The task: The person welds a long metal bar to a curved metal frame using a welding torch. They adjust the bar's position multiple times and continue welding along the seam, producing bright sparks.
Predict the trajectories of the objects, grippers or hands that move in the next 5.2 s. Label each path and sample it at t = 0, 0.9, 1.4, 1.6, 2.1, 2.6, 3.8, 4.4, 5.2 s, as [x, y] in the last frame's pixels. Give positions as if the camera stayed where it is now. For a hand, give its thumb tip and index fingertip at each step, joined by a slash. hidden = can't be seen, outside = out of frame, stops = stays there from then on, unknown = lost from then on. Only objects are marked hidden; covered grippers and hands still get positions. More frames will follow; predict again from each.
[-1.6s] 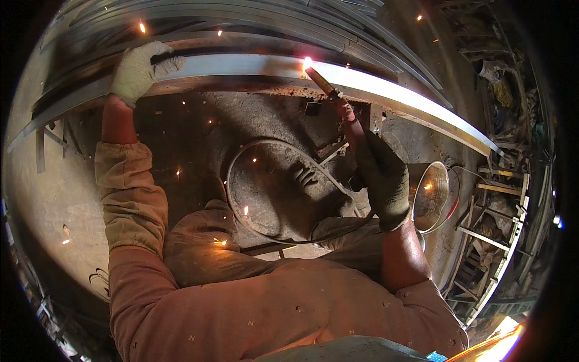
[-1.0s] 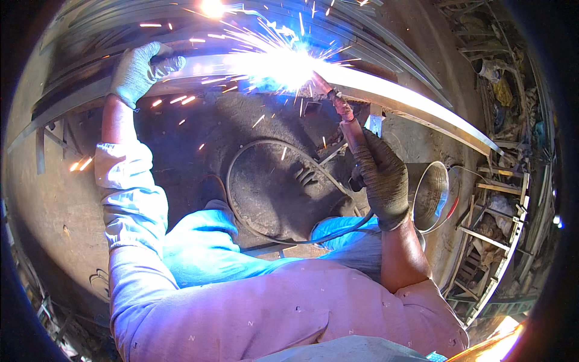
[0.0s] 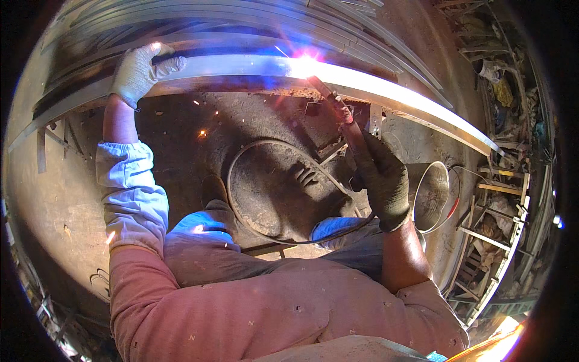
welding torch with red handle: [351, 131] [349, 133] [350, 133] [350, 134] [349, 134] [346, 135] [358, 132] [365, 132] [359, 128]
left hand: [182, 62]/[168, 51] [174, 60]/[167, 53] [177, 59]/[168, 53] [174, 56]/[171, 53] [180, 62]/[169, 53] [180, 64]/[170, 54] [185, 77]/[167, 50] [189, 88]/[169, 62] [183, 71]/[171, 66]
right hand: [358, 148]/[355, 134] [355, 152]/[353, 137] [355, 151]/[353, 137] [355, 151]/[353, 140] [354, 153]/[353, 139] [352, 156]/[353, 138] [361, 157]/[362, 139] [369, 153]/[370, 141] [363, 147]/[361, 134]

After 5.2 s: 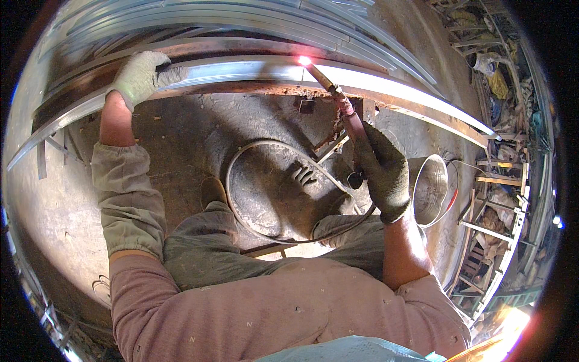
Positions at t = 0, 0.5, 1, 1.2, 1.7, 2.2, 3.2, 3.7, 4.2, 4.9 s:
welding torch with red handle: [353, 122] [350, 122] [364, 124] [367, 143] [326, 139] stops
long curved silver metal bar: [295, 69] [291, 69] [292, 71] [285, 69] [265, 68] [268, 69] [277, 86] [301, 43] [261, 18] outside
left hand: [180, 73]/[167, 69] [180, 74]/[166, 66] [184, 73]/[166, 68] [181, 74]/[164, 69] [172, 74]/[160, 65] [174, 83]/[162, 67] [123, 89]/[138, 94] [102, 48]/[119, 32] outside/[150, 5] outside
right hand: [358, 140]/[355, 128] [353, 140]/[353, 128] [369, 140]/[365, 131] [369, 154]/[363, 145] [330, 162]/[321, 128] [393, 116]/[399, 107] [410, 123]/[415, 109] [454, 129]/[460, 115] [467, 148]/[476, 131] [389, 60]/[399, 51]

